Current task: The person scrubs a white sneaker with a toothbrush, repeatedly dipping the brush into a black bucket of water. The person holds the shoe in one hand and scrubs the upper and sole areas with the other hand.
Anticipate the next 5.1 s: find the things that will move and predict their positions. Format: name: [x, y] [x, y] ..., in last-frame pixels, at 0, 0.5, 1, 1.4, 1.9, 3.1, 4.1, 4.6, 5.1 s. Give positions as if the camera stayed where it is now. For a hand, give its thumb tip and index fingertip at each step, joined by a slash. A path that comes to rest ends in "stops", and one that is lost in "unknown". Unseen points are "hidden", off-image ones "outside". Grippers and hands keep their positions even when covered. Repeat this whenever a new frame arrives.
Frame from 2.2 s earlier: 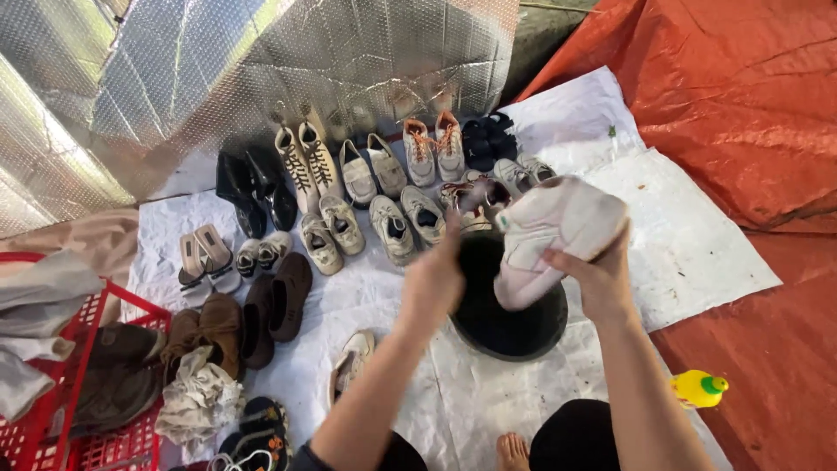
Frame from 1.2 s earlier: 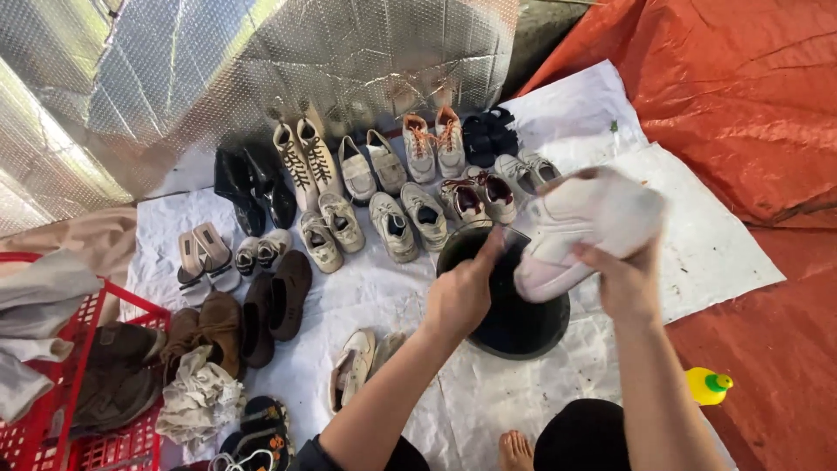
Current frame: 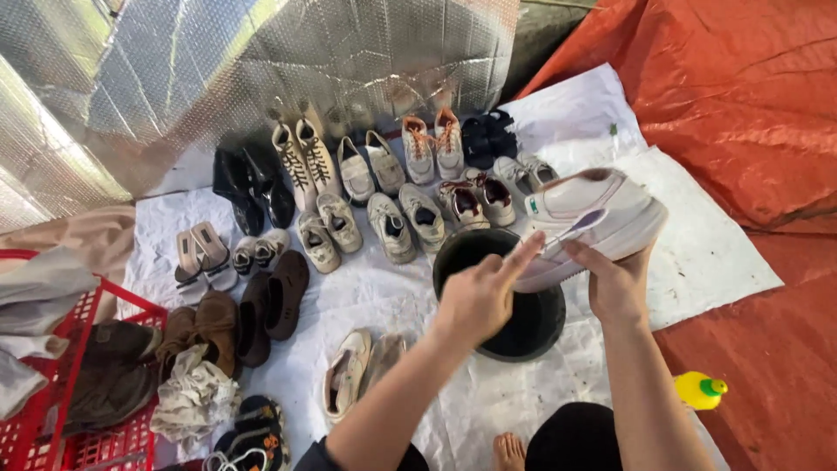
white and pink sneaker: [588, 225] [577, 238] [562, 239] [539, 249] [537, 229] [530, 223] [534, 217] [576, 206] [578, 206]
white and purple toothbrush: [568, 232] [516, 273] [483, 300] [518, 247] [552, 230] [524, 231] [516, 228] [460, 238] hidden
left hand: [497, 269]/[511, 242] [479, 329]/[472, 335] [451, 309]/[459, 311] [488, 294]/[504, 270] [512, 282]/[531, 244] [489, 282]/[503, 242] [476, 266]/[490, 228] [445, 285]/[455, 261] [479, 340]/[477, 346]
right hand: [564, 249]/[618, 198] [555, 265]/[606, 204] [560, 249]/[636, 194] [542, 247]/[600, 203] [537, 252]/[584, 204] [530, 252]/[555, 202] [529, 243]/[577, 187] [577, 212]/[637, 211] [577, 221]/[638, 212]

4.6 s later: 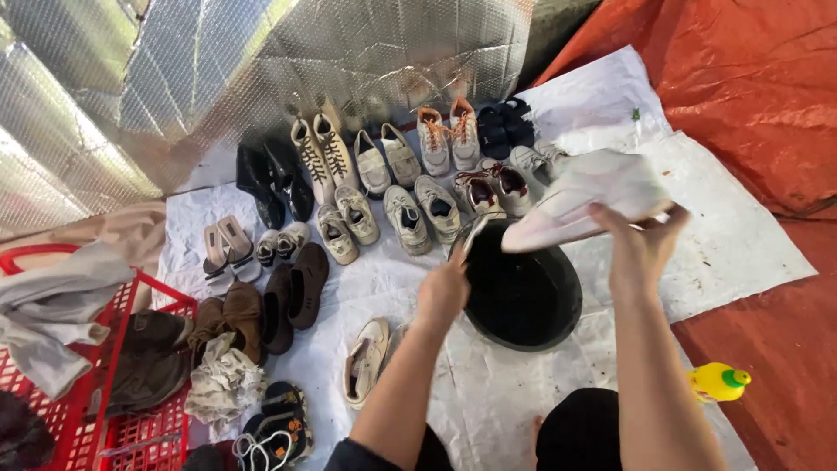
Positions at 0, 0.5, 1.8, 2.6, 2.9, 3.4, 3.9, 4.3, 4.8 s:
white and pink sneaker: [588, 200] [591, 200] [571, 190] [590, 195] [588, 192] [588, 181] [588, 188] [605, 189] [614, 194]
white and purple toothbrush: [473, 234] hidden [566, 223] [510, 200] [532, 204] [535, 209] [481, 199] [483, 207] [492, 269]
left hand: [458, 280]/[468, 257] [494, 336]/[493, 342] [518, 278]/[534, 239] [497, 254]/[508, 220] [509, 261]/[524, 221] [508, 265]/[523, 223] [484, 251]/[492, 210] [481, 248]/[490, 218] [478, 280]/[478, 269]
right hand: [589, 207]/[652, 204] [589, 216]/[653, 206] [598, 204]/[621, 231] [612, 205]/[637, 232] [610, 201]/[637, 226] [606, 198]/[647, 217] [603, 194]/[653, 212] [629, 205]/[667, 224] [636, 211]/[672, 234]

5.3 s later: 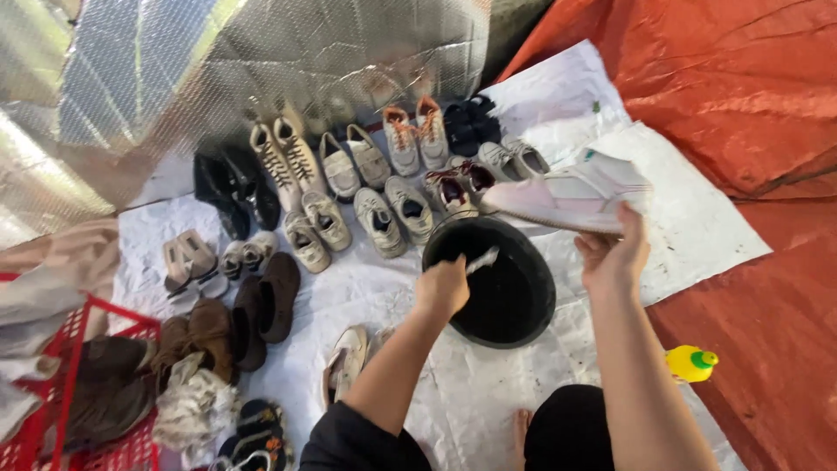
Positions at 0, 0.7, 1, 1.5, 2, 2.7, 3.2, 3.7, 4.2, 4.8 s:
white and pink sneaker: [572, 194] [557, 186] [551, 188] [556, 178] [509, 185] [500, 222] [488, 232] [483, 243] [480, 253] [500, 229]
white and purple toothbrush: [480, 262] [561, 228] [525, 218] [532, 211] [411, 198] [434, 214] [427, 205] [421, 203] [432, 205] [442, 207]
left hand: [458, 274]/[459, 265] [523, 274]/[528, 246] [498, 268]/[504, 237] [493, 254]/[504, 236] [439, 199]/[427, 191] [434, 202]/[449, 200] [428, 208]/[448, 222] [429, 208]/[444, 226] [442, 181]/[458, 218] [441, 229]/[451, 238]
right hand: [624, 202]/[626, 223] [594, 199]/[588, 213] [566, 205]/[584, 219] [573, 202]/[591, 209] [566, 208]/[555, 207] [586, 218]/[578, 202] [559, 238]/[554, 226] [510, 270]/[515, 253] [497, 273]/[524, 279] [520, 273]/[537, 267]

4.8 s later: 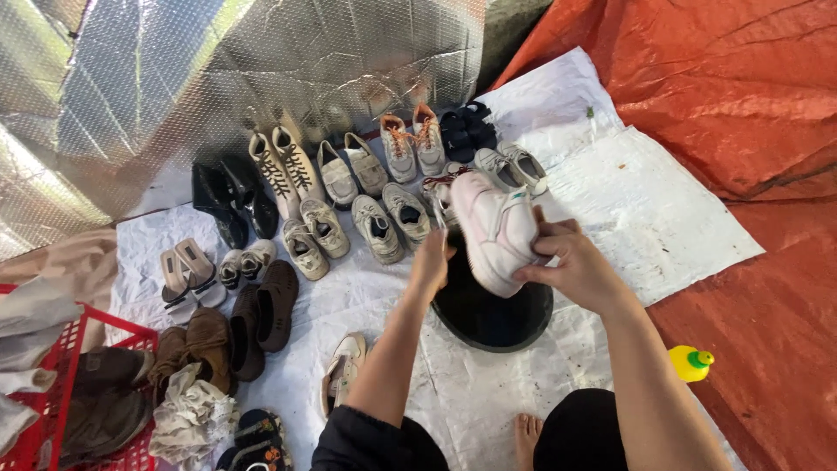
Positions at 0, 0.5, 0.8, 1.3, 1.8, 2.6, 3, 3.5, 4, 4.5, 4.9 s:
white and pink sneaker: [496, 233] [520, 230] [525, 222] [532, 216] [515, 218] [512, 219] [520, 212] [525, 212] [532, 239] [545, 226] [551, 204]
white and purple toothbrush: [438, 213] [479, 320] [465, 310] [467, 242] [476, 242] [464, 260] [451, 203] [474, 213] [454, 230] [473, 271] [486, 297]
left hand: [437, 234]/[447, 243] [463, 322]/[456, 325] [449, 313]/[445, 320] [441, 263]/[445, 268] [455, 271]/[451, 282] [449, 266]/[440, 269] [440, 239]/[444, 243] [460, 256]/[452, 260] [443, 252]/[427, 260] [463, 325]/[458, 329] [459, 303]/[460, 296]
right hand: [516, 276]/[532, 270] [530, 274]/[541, 258] [533, 269]/[544, 252] [542, 263]/[550, 245] [524, 267]/[529, 240] [521, 262]/[533, 243] [533, 263]/[537, 242] [531, 253]/[536, 232] [536, 252]/[542, 238] [551, 225]/[553, 232] [557, 220]/[562, 202]

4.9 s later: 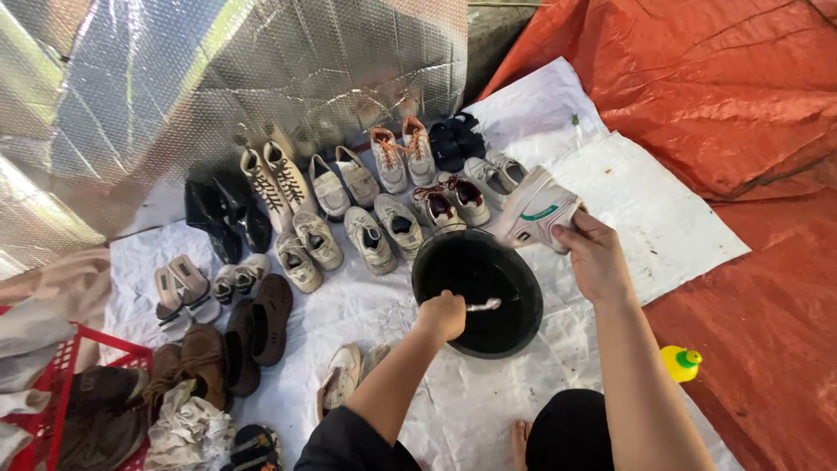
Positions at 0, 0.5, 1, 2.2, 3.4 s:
white and pink sneaker: [539, 213] [516, 234] [520, 222] [510, 248] [554, 232]
white and purple toothbrush: [481, 306] [482, 218] [484, 224] [495, 276] [460, 289]
left hand: [454, 313]/[455, 306] [464, 247]/[464, 249] [464, 251]/[460, 256] [464, 278]/[454, 280] [435, 291]/[425, 298]
right hand: [546, 229]/[550, 210] [516, 244]/[524, 217] [551, 220]/[543, 202] [612, 208]/[516, 225] [570, 213]/[574, 210]

